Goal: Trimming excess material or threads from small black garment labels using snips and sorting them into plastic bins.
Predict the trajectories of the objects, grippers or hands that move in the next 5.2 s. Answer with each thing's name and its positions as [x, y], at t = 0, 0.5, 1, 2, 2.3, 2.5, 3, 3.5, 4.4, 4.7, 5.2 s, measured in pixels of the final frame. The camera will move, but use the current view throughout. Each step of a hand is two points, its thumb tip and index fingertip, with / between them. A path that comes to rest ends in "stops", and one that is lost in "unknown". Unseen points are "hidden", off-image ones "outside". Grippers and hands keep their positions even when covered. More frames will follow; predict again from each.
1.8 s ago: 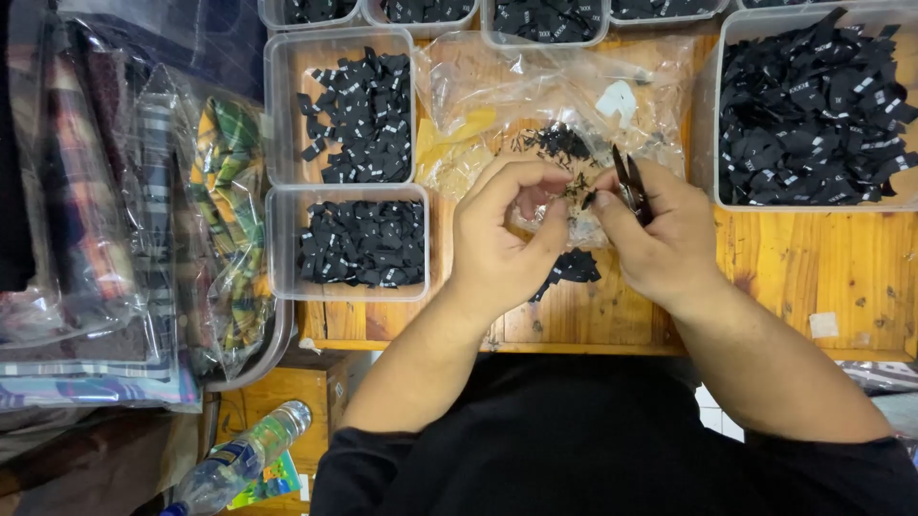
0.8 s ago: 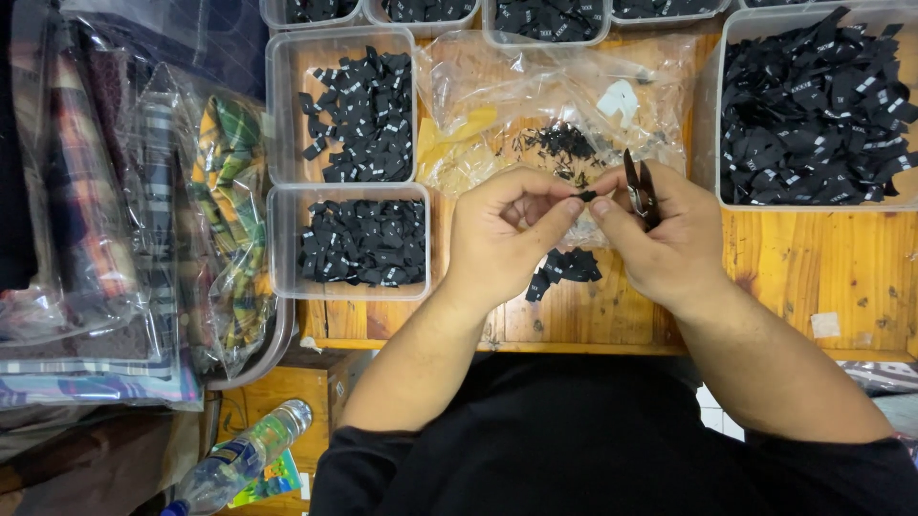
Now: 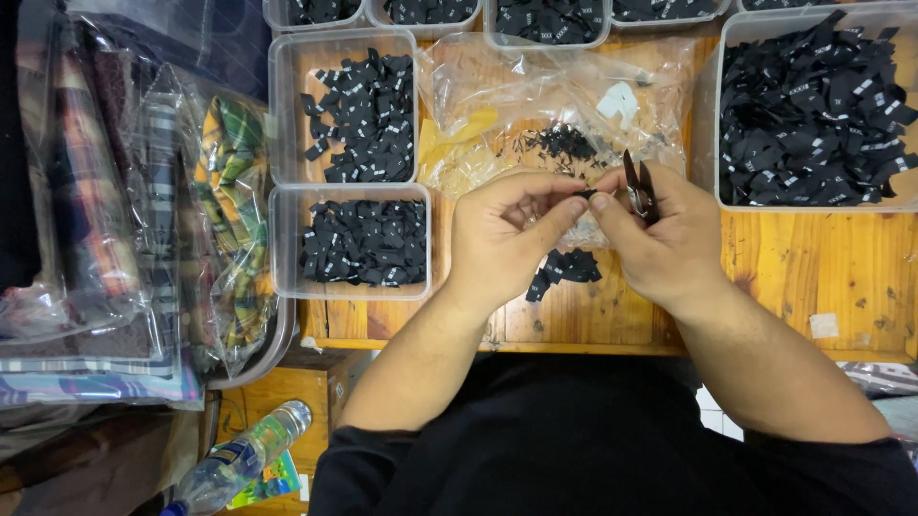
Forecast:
black thread snips: [640, 191] [638, 193] [645, 192] [580, 184] [578, 188] [576, 191] [574, 192] [569, 187] [580, 177] [608, 179] [642, 186]
small black garment label: [587, 193] [584, 193] [578, 186] [558, 174] [560, 176] [564, 179] [566, 181] [562, 176] [559, 170] [565, 177] [580, 188]
left hand: [586, 209]/[581, 183] [581, 204]/[580, 182] [565, 196]/[568, 174] [544, 181]/[544, 163] [547, 183]/[547, 166] [551, 183]/[551, 166] [555, 186]/[554, 172] [550, 180]/[550, 170] [551, 175]/[552, 157] [560, 187]/[558, 155] [575, 198]/[572, 169]
right hand: [602, 188]/[599, 180] [600, 196]/[599, 192] [606, 195]/[599, 184] [595, 191]/[573, 220] [591, 193]/[571, 223] [587, 199]/[570, 225] [585, 197]/[572, 225] [580, 194]/[569, 225] [598, 180]/[581, 222] [622, 191]/[585, 211] [605, 195]/[601, 186]

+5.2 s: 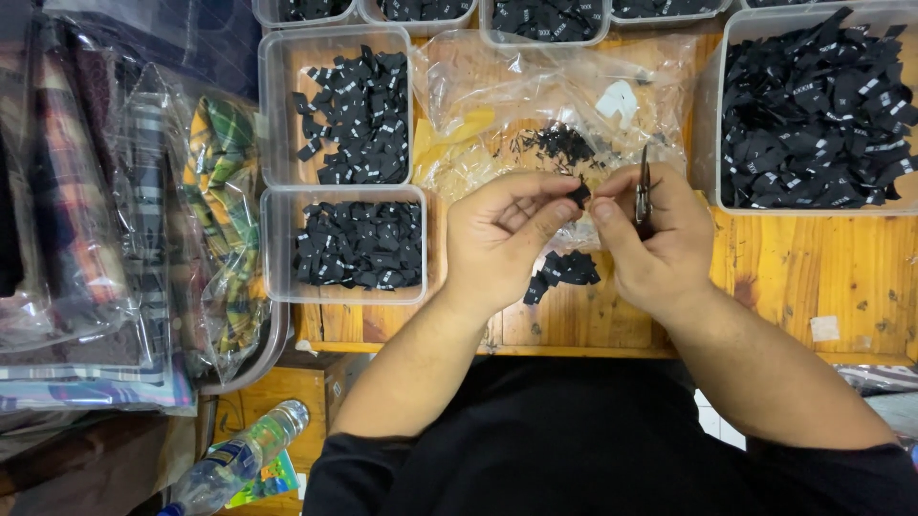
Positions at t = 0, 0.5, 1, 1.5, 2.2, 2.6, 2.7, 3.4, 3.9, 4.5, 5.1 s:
black thread snips: [643, 191] [647, 192] [652, 186] [654, 182] [655, 188] [652, 194] [655, 191] [672, 192] outside outside [600, 283]
small black garment label: [579, 193] [586, 200] [588, 194] [589, 197] [593, 208] [590, 207] [596, 206] [608, 198] hidden hidden hidden
left hand: [574, 203]/[571, 174] [576, 209]/[580, 181] [570, 208]/[575, 183] [568, 205]/[572, 180] [575, 215]/[583, 206] [581, 213]/[572, 191] [585, 214]/[574, 189] [594, 214]/[595, 203] [594, 232]/[592, 232] [511, 174]/[525, 176] [487, 175]/[490, 177]
right hand: [604, 200]/[601, 191] [606, 197]/[607, 189] [609, 187]/[610, 184] [611, 200]/[605, 188] [616, 204]/[603, 199] [610, 205]/[609, 200] [614, 201]/[611, 197] [625, 193]/[630, 187] outside/[585, 19] outside [586, 293]/[576, 262]

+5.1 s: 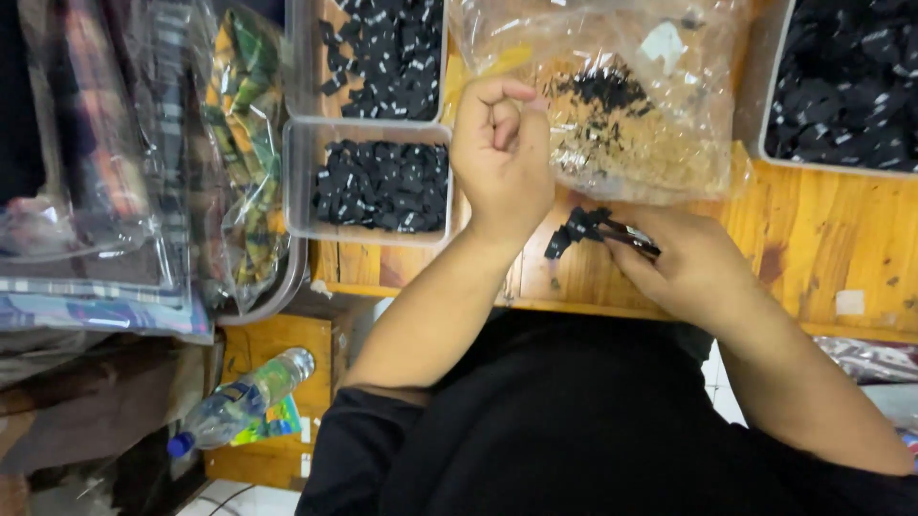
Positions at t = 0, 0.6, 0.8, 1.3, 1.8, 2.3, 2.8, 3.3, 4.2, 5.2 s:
black thread snips: [628, 236] [571, 237] [582, 233] [649, 188] [667, 132] [702, 140] [707, 138] [636, 146] [626, 152] [626, 153]
small black garment label: hidden hidden hidden [609, 191] [639, 142] [634, 136] [640, 142] [618, 134] stops
left hand: [528, 106]/[534, 104] [514, 108]/[522, 119] [514, 111]/[521, 110] [556, 109]/[562, 107] [637, 145]/[639, 119] [622, 143]/[630, 127] [639, 154]/[641, 126] [606, 142]/[615, 133] stops
right hand: [613, 246]/[605, 214] [562, 251]/[583, 244] [573, 243]/[572, 232] [611, 197]/[633, 221] [619, 147]/[627, 128] [656, 146]/[653, 134] [658, 141]/[654, 139] [661, 153]/[629, 175] [630, 161]/[625, 169] [635, 160]/[625, 180]

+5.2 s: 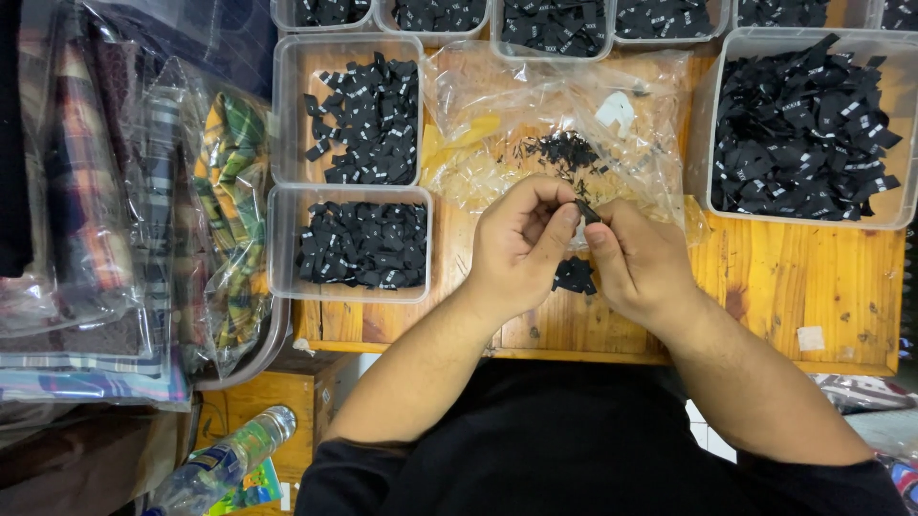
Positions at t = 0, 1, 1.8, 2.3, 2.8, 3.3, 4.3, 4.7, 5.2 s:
black thread snips: [590, 212] [589, 213] [591, 212] [635, 223] [629, 227] [634, 223] [656, 206] [662, 207] [614, 208]
small black garment label: [579, 206] [579, 209] [580, 208] [586, 203] [583, 211] [587, 209] [598, 222] [600, 212] [582, 199]
left hand: [568, 205]/[575, 204] [572, 210]/[577, 207] [579, 210]/[581, 207] [586, 208]/[587, 194] [591, 214]/[591, 175] [590, 215]/[594, 177] [598, 233]/[597, 179] [600, 223]/[600, 202] [577, 208]/[582, 197]
right hand: [597, 220]/[591, 236] [597, 224]/[593, 236] [600, 221]/[596, 233] [611, 221]/[619, 199] [600, 216]/[594, 191] [606, 219]/[604, 213] [615, 216]/[613, 209] [613, 205]/[613, 200] [627, 216]/[594, 217]

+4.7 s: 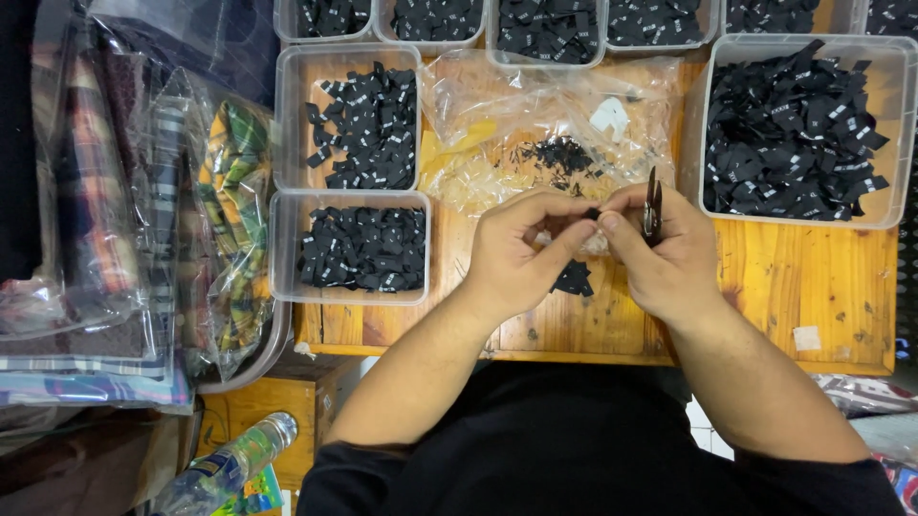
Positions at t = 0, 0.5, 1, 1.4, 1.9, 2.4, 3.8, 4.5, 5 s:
black thread snips: [653, 208] [607, 209] [586, 211] [586, 215] [585, 216] [584, 218] [583, 217] [587, 210] [587, 220]
small black garment label: [592, 214] [575, 201] [575, 208] [575, 213] [576, 216] [574, 216] [576, 218] [578, 213] [577, 223]
left hand: [592, 225]/[592, 204] [569, 210]/[574, 199] [571, 211]/[576, 211] [573, 212]/[577, 216] [574, 215]/[575, 220] [572, 215]/[573, 223] stops
right hand: [605, 207]/[605, 202] [619, 217]/[587, 219] [595, 226]/[586, 231] [597, 228]/[589, 236] [596, 229]/[587, 239] [594, 227]/[589, 243] [591, 228]/[593, 241] [599, 226]/[595, 238] [591, 232]/[594, 243]

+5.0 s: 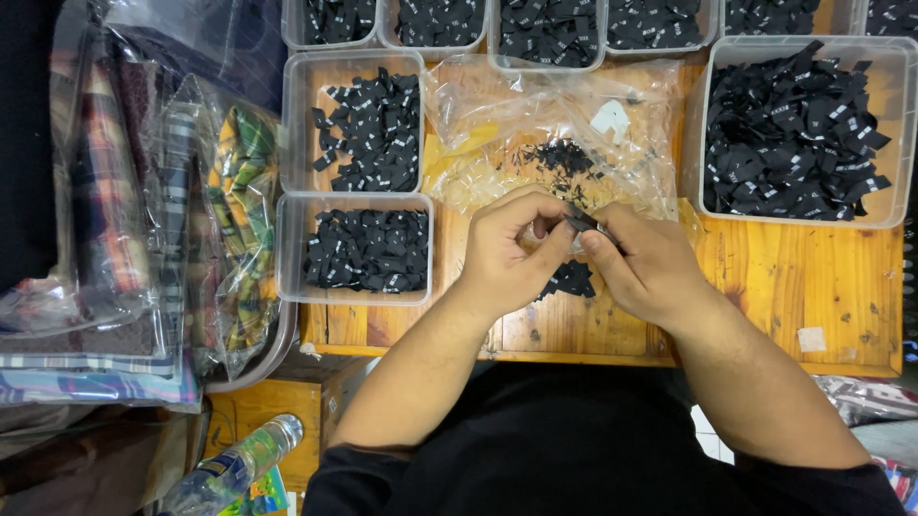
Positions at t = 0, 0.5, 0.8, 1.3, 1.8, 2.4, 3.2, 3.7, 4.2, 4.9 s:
black thread snips: [588, 221] [591, 221] [594, 224] [596, 223] [593, 222] [590, 210] [628, 223] [627, 222] [634, 225] [590, 214]
left hand: [572, 221]/[574, 226] [572, 220]/[574, 224] [570, 220]/[572, 224] [577, 222]/[578, 221] [573, 220]/[576, 224] [573, 218]/[576, 217] [592, 223]/[596, 211] [598, 228]/[598, 212] [581, 222]/[587, 213] [557, 210]/[560, 206]
right hand: [591, 232]/[595, 243] [594, 231]/[593, 240] [593, 231]/[592, 238] [590, 231]/[595, 238] [592, 232]/[593, 239] [598, 227]/[599, 235] [598, 223]/[602, 216] [607, 221]/[604, 219] [610, 220]/[608, 210] [599, 223]/[589, 230]

